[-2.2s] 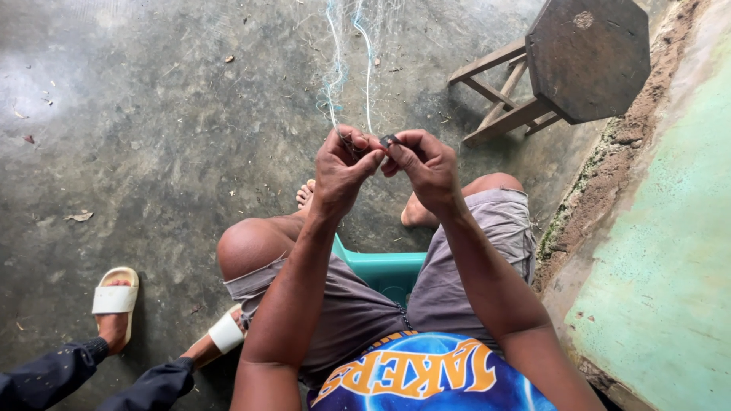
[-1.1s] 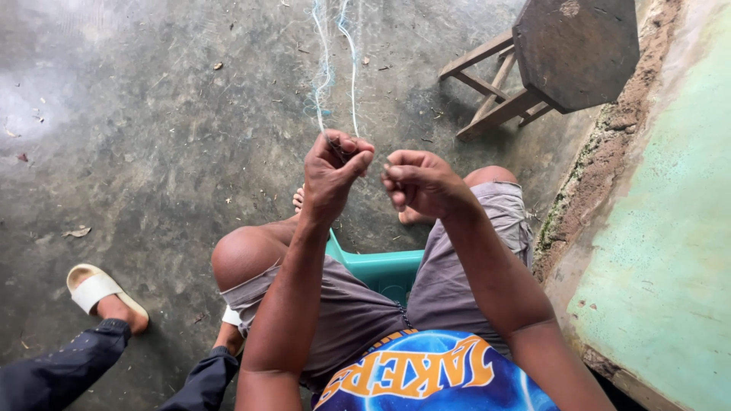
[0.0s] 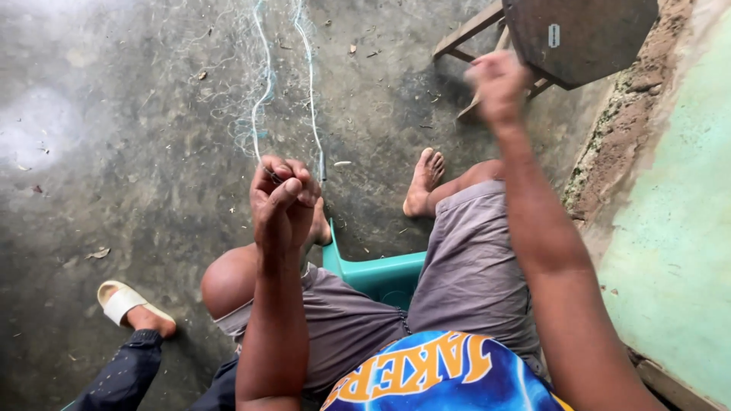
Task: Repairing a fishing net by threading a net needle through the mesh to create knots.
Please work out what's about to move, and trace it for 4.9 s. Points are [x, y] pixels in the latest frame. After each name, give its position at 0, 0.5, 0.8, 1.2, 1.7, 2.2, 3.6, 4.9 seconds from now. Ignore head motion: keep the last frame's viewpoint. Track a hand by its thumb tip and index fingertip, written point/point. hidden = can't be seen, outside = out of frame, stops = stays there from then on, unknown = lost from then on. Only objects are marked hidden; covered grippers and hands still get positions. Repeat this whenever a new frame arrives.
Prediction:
white net needle: [342, 163] [339, 212] [420, 216] outside outside outside [152, 378] [254, 403]
fishing net with white ropes: [286, 97] [294, 98] [254, 95] [241, 108] [240, 118] [236, 118] [246, 107] [244, 119]
left hand: [298, 183]/[283, 178] [281, 186]/[287, 174] [264, 176]/[263, 161] [275, 180]/[273, 168] [244, 189]/[245, 188] [253, 194]/[254, 189] [282, 202]/[280, 196] [272, 181]/[271, 179]
right hand: [476, 65]/[474, 65] [345, 193]/[345, 193] [475, 128]/[456, 118] [572, 209]/[554, 162] [523, 252]/[492, 245] [345, 218]/[331, 187] [302, 194]/[309, 185] [436, 202]/[429, 182]

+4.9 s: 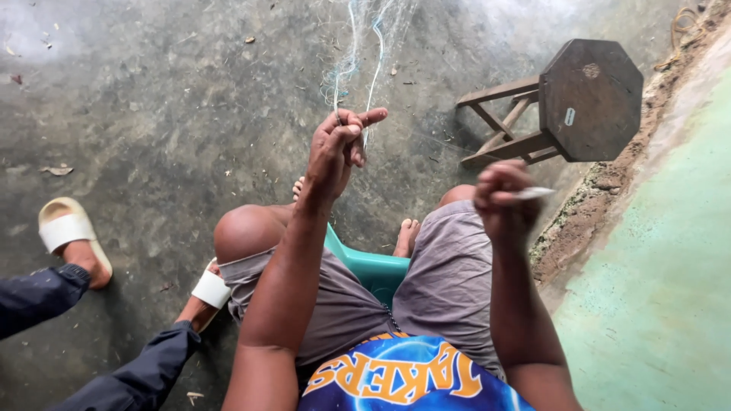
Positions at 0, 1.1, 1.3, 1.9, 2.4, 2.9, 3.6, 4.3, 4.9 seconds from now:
white net needle: [523, 195] [425, 208] [394, 216] [390, 167] [396, 125] [388, 130] [433, 170] [411, 213] [396, 214]
fishing net with white ropes: [360, 64] [347, 69] [355, 71] [352, 66] [362, 58] [370, 56] [357, 56] [359, 66] [350, 81]
left hand: [356, 128]/[355, 127] [358, 128]/[342, 120] [364, 134]/[346, 124] [363, 128]/[344, 123] [372, 130]/[354, 121] [377, 137]/[362, 126] [371, 123]/[354, 117] [353, 130]/[345, 129] [342, 144]/[339, 140]
right hand: [498, 188]/[493, 172] [403, 198]/[396, 189] [372, 207]/[367, 195] [397, 179]/[384, 153] [390, 125]/[395, 123] [374, 143]/[392, 107] [407, 170]/[404, 159] [392, 202]/[385, 197] [382, 208]/[375, 204]

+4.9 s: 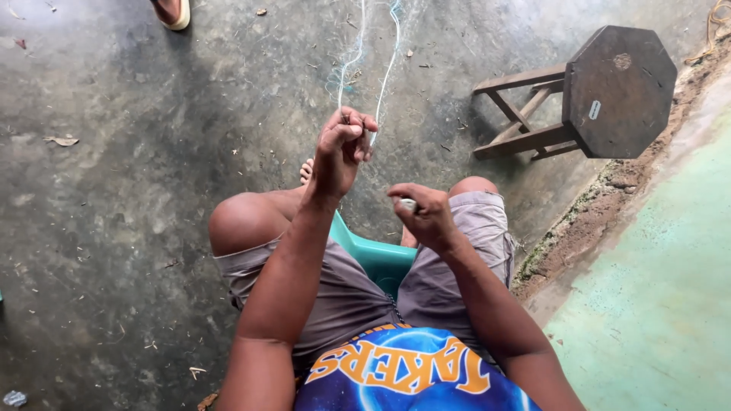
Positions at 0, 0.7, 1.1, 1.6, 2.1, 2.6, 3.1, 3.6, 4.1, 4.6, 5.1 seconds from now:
white net needle: [409, 205] [395, 216] [388, 214] [435, 201] [464, 200] [467, 165] [260, 87] [387, 86] [412, 111] [415, 108] [404, 102]
fishing net with white ropes: [370, 62] [368, 62] [374, 65] [354, 56] [351, 53] [352, 44] outside [359, 24] [383, 22] stops
left hand: [358, 129]/[355, 125] [382, 133]/[364, 122] [383, 141]/[367, 130] [369, 122]/[352, 114] [372, 122]/[351, 118] [365, 112]/[341, 109] [363, 111]/[343, 106] [363, 102]/[339, 99] [385, 106]/[360, 99] [387, 106]/[363, 100] [391, 111]/[369, 105]
right hand: [395, 198]/[388, 194] [383, 208]/[375, 202] [378, 213]/[375, 206] [418, 189]/[412, 189] [433, 186]/[426, 188] [425, 142]/[427, 141] [254, 68]/[285, 61] [393, 104]/[386, 88] [407, 119]/[413, 106] [404, 112]/[411, 102] [397, 110]/[412, 90]

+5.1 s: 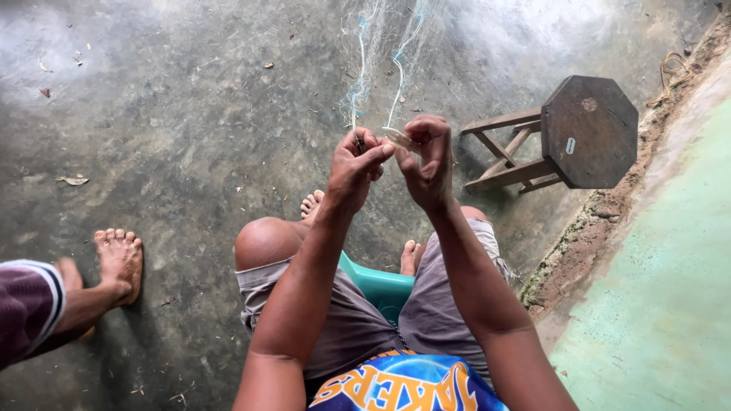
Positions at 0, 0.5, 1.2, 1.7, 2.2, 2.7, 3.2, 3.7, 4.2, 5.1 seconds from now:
white net needle: [405, 138] [496, 177] [417, 153] [408, 150] [397, 145] [465, 193] [425, 195] [416, 245] [397, 263] [412, 244]
fishing net with white ropes: [382, 71] [372, 76] [378, 73] [380, 77] [381, 72] [371, 73] [381, 77] [378, 89] stops
left hand: [393, 146]/[372, 142] [389, 141]/[367, 139] [391, 147]/[369, 141] [393, 149]/[372, 143] [397, 152]/[377, 147] [392, 145]/[370, 141] [391, 146]/[369, 140] [385, 151]/[365, 144] [386, 153]/[386, 153] [370, 135]/[371, 143]
right hand: [399, 145]/[412, 128] [502, 180]/[502, 171] [417, 153]/[415, 148] [407, 147]/[403, 145] [393, 148]/[407, 124] [481, 203]/[463, 184] [409, 189]/[400, 183] [392, 242]/[385, 239] [378, 258]/[371, 259] [387, 243]/[380, 243]

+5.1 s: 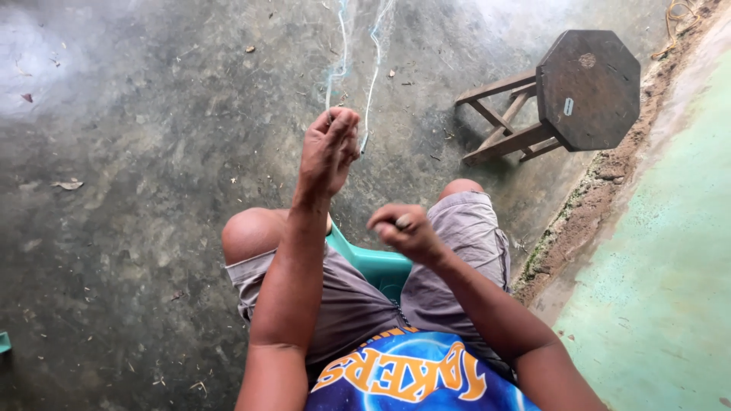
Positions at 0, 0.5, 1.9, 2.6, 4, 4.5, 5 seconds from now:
white net needle: [403, 223] [407, 137] [424, 175] [425, 163] [407, 160] [378, 142] [375, 137]
fishing net with white ropes: [358, 66] [376, 67] [388, 75] [392, 72] [366, 68] [373, 69] [368, 66]
left hand: [349, 112]/[352, 121] [373, 145]/[373, 139] [355, 137]/[356, 138] [369, 143]/[359, 133] [345, 123]/[347, 124] stops
right hand: [377, 223]/[370, 224] [410, 111]/[372, 126] [412, 162]/[406, 160] [409, 150]/[403, 149] [406, 170]/[409, 145] [386, 150]/[388, 140] [381, 145]/[386, 138]

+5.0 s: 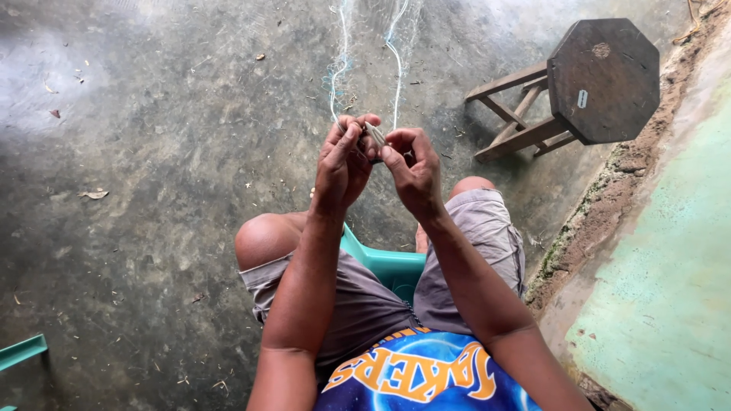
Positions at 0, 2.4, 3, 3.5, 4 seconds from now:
white net needle: [379, 138] [418, 34] [387, 28] hidden hidden
fishing net with white ropes: [370, 69] [354, 79] [362, 78] [358, 72] [350, 93]
left hand: [351, 127]/[356, 129] [339, 121]/[339, 122] [361, 132]/[341, 142] stops
right hand: [386, 146]/[390, 139] [396, 21]/[384, 49] [367, 50]/[365, 77] unknown

